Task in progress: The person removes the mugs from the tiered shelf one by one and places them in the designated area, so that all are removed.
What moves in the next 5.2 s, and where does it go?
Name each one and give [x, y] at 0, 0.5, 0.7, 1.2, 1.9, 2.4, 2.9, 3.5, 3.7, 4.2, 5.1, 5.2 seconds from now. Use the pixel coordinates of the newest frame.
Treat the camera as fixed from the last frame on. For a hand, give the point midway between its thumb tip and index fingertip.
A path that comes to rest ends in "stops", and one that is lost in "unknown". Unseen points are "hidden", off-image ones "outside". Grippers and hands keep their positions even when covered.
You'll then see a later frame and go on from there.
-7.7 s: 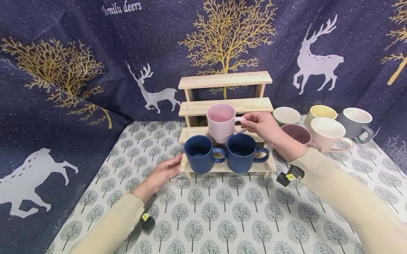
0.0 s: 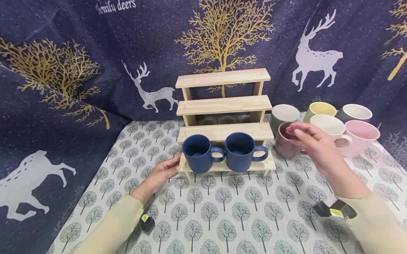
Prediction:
dark blue mug: [239, 152] [239, 152] [240, 152] [240, 152] [241, 152] [240, 152] [241, 151] [247, 143] [251, 140] [256, 131] [289, 120] [299, 121]
right hand: [294, 130] [265, 146] [262, 147] [260, 150] [261, 151] [262, 151] [263, 150] [271, 142] [275, 139] [282, 129] [321, 119] [332, 119]

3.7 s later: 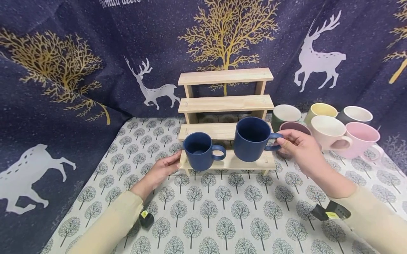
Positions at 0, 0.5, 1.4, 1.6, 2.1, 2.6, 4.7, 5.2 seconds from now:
dark blue mug: [252, 139] [257, 130] [291, 120] [300, 122] [321, 132] [328, 142] [320, 163] [318, 165]
right hand: [276, 139] [284, 128] [323, 119] [335, 120] [357, 132] [362, 145] [349, 164] [345, 165]

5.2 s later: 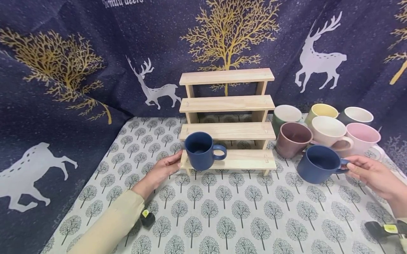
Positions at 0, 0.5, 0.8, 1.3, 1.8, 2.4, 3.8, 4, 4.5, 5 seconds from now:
dark blue mug: [200, 151] [200, 151] [200, 151] [200, 151] [200, 151] [200, 151] [200, 150] [200, 151] [200, 151] [215, 143]
right hand: [346, 165] [346, 166] [346, 167] [346, 167] [360, 153] [289, 143] [219, 150] [219, 150] [220, 149] [238, 142]

